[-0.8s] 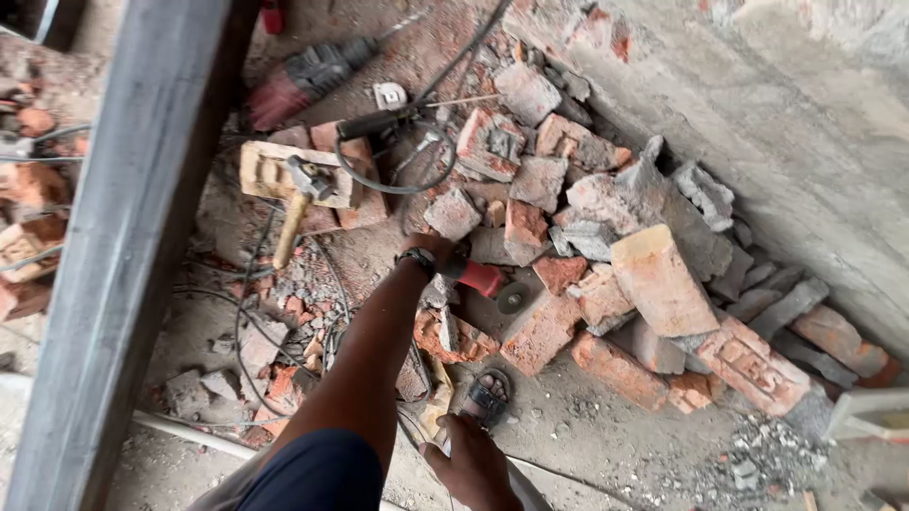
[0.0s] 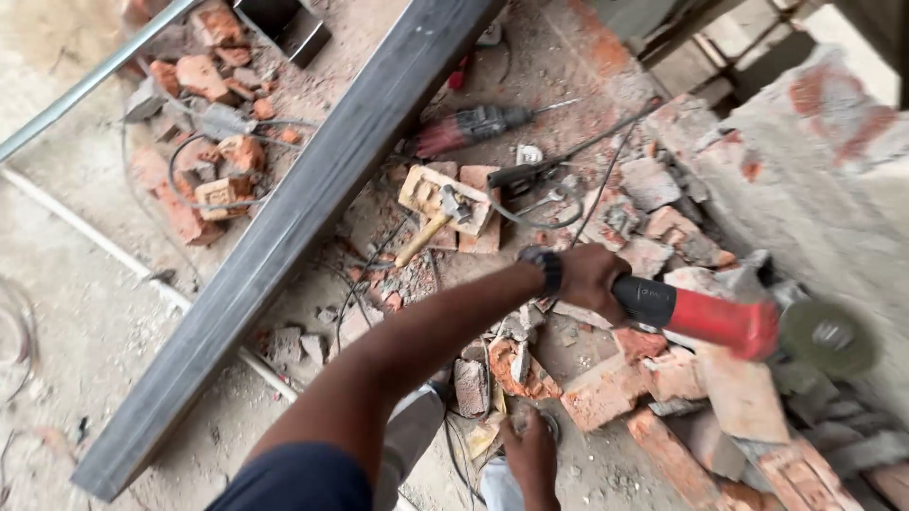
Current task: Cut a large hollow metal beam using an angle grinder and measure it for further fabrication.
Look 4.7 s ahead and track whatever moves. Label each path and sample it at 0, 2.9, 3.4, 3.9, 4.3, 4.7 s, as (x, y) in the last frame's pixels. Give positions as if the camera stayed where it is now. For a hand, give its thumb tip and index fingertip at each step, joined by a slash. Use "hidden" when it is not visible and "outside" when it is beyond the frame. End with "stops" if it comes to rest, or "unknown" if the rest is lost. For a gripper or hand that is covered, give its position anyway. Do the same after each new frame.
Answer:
red and black angle grinder: (717, 321) hidden hidden outside outside outside

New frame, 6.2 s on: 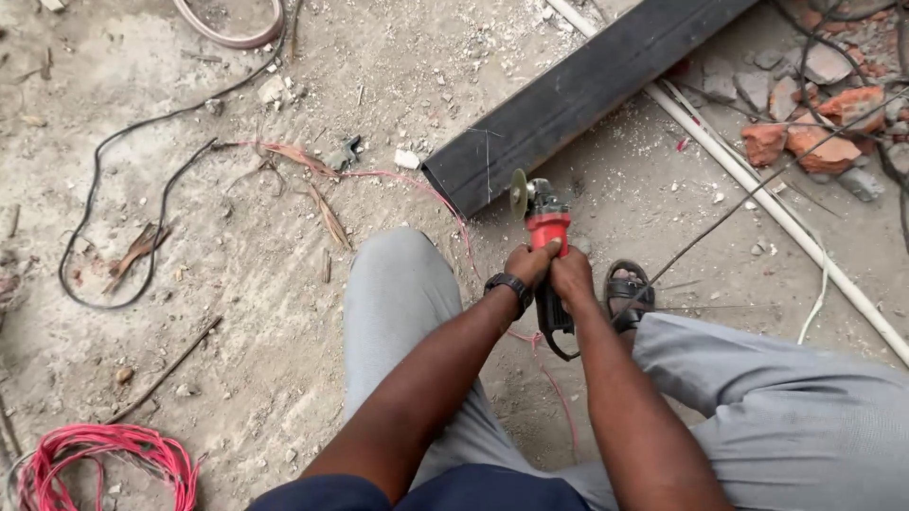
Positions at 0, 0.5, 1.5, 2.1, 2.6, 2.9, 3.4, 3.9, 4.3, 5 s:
left hand: (559, 244)/(548, 256) (575, 282)/(544, 251) (584, 290)/(559, 248) (587, 289)/(561, 248) (587, 288)/(562, 248) (588, 288)/(561, 248) stops
right hand: (552, 252)/(550, 256) (533, 261)/(537, 257) (557, 247)/(538, 246) (545, 250)/(530, 250) (554, 247)/(534, 247) (540, 252)/(531, 247) (559, 246)/(543, 239) (553, 248)/(542, 242) (539, 257)/(538, 247) (547, 247)/(535, 242)

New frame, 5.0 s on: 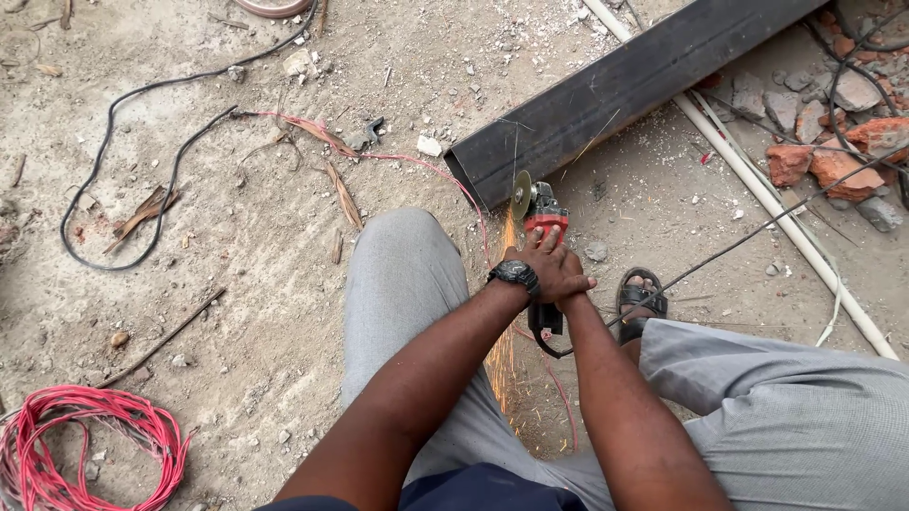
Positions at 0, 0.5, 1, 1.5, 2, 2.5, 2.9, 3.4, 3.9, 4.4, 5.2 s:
left hand: (594, 283)/(561, 243) (595, 278)/(564, 240) (597, 277)/(564, 235) (598, 274)/(566, 234) (598, 272)/(565, 232) (600, 272)/(568, 234) (602, 274)/(568, 236) (600, 270)/(568, 236) stops
right hand: (546, 247)/(534, 242) (534, 251)/(534, 244) (554, 238)/(539, 234) (556, 232)/(541, 229) (545, 236)/(541, 233) (542, 242)/(543, 231) (556, 236)/(547, 227) (546, 236)/(540, 230) (552, 236)/(545, 227) (550, 233)/(547, 221) (555, 226)/(544, 216)

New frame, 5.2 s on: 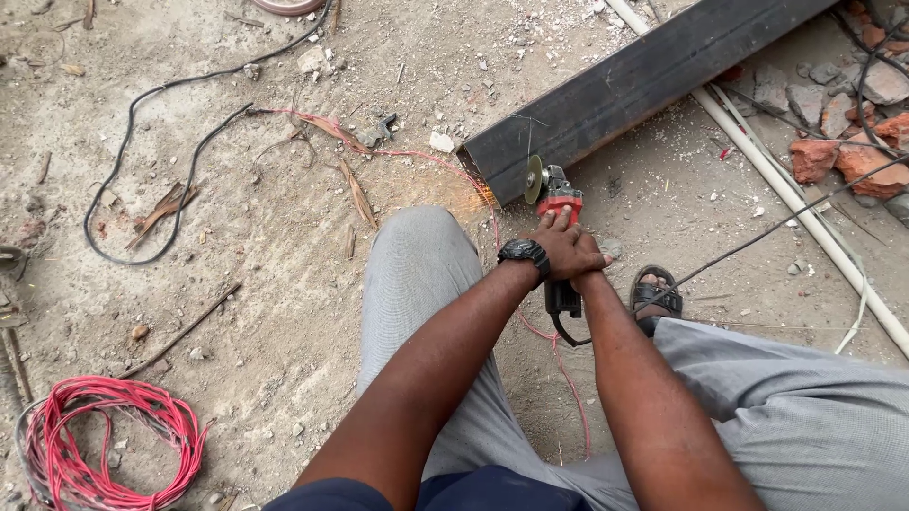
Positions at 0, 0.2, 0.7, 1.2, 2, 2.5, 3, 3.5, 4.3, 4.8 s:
red and black angle grinder: (560, 221) (558, 222) (563, 210) (560, 220) (562, 211) (563, 212) (563, 200) (568, 192) (569, 194) (561, 205)
left hand: (607, 262)/(577, 225) (607, 262)/(575, 227) (610, 250)/(580, 213) (607, 259)/(578, 224) (608, 249)/(579, 213) (607, 251)/(577, 216) (608, 245)/(580, 209) (610, 238)/(582, 200) (612, 237)/(585, 201) (604, 246)/(579, 210)
right hand: (566, 225)/(556, 215) (574, 222)/(556, 215) (569, 214)/(555, 209) (569, 225)/(557, 226) (567, 215)/(552, 209) (573, 212)/(554, 207) (569, 210)/(549, 205) stops

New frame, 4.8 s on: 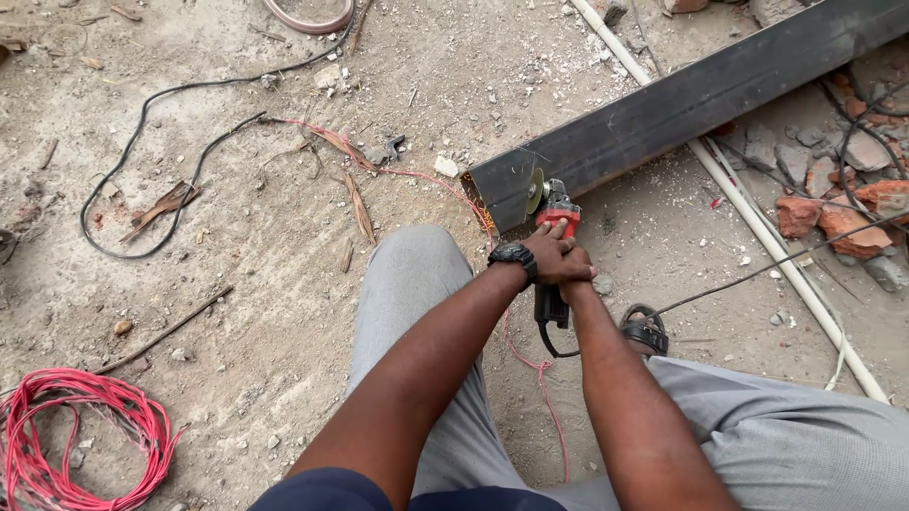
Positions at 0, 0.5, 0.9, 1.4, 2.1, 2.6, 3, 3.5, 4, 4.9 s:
red and black angle grinder: (557, 231) (564, 212) (562, 219) (564, 215) (565, 211) (565, 210) (566, 210) (565, 208) (568, 201) (569, 196)
left hand: (596, 274)/(574, 238) (601, 255)/(579, 221) (600, 263)/(577, 226) (602, 257)/(578, 222) (603, 253)/(580, 218) (603, 250)/(581, 217) (603, 249)/(581, 215) (602, 247)/(578, 215) (606, 241)/(583, 207) (604, 234)/(584, 201)
right hand: (564, 233)/(546, 231) (574, 215)/(548, 212) (572, 220)/(548, 215) (572, 222)/(552, 220) (574, 218)/(556, 218) (570, 218)/(553, 215) (571, 213)/(549, 212) (571, 213)/(552, 212) (573, 208)/(554, 205) (575, 201)/(556, 201)

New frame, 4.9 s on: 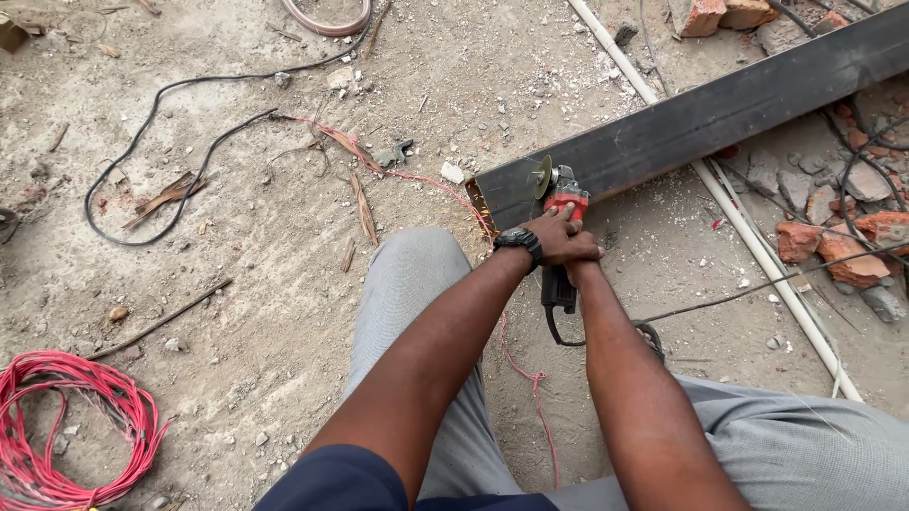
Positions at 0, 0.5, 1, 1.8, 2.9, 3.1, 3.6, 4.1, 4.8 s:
red and black angle grinder: (565, 217) (584, 213) (765, 116) (575, 110) stops
left hand: (599, 255)/(579, 223) (617, 264)/(596, 222) (750, 282)/(723, 170) (663, 173)/(587, 128) (660, 146)/(595, 94) (661, 146)/(594, 97) stops
right hand: (571, 223)/(552, 221) (596, 212)/(577, 202) (729, 159)/(802, 106) (578, 133)/(581, 100) (585, 124)/(583, 100) stops

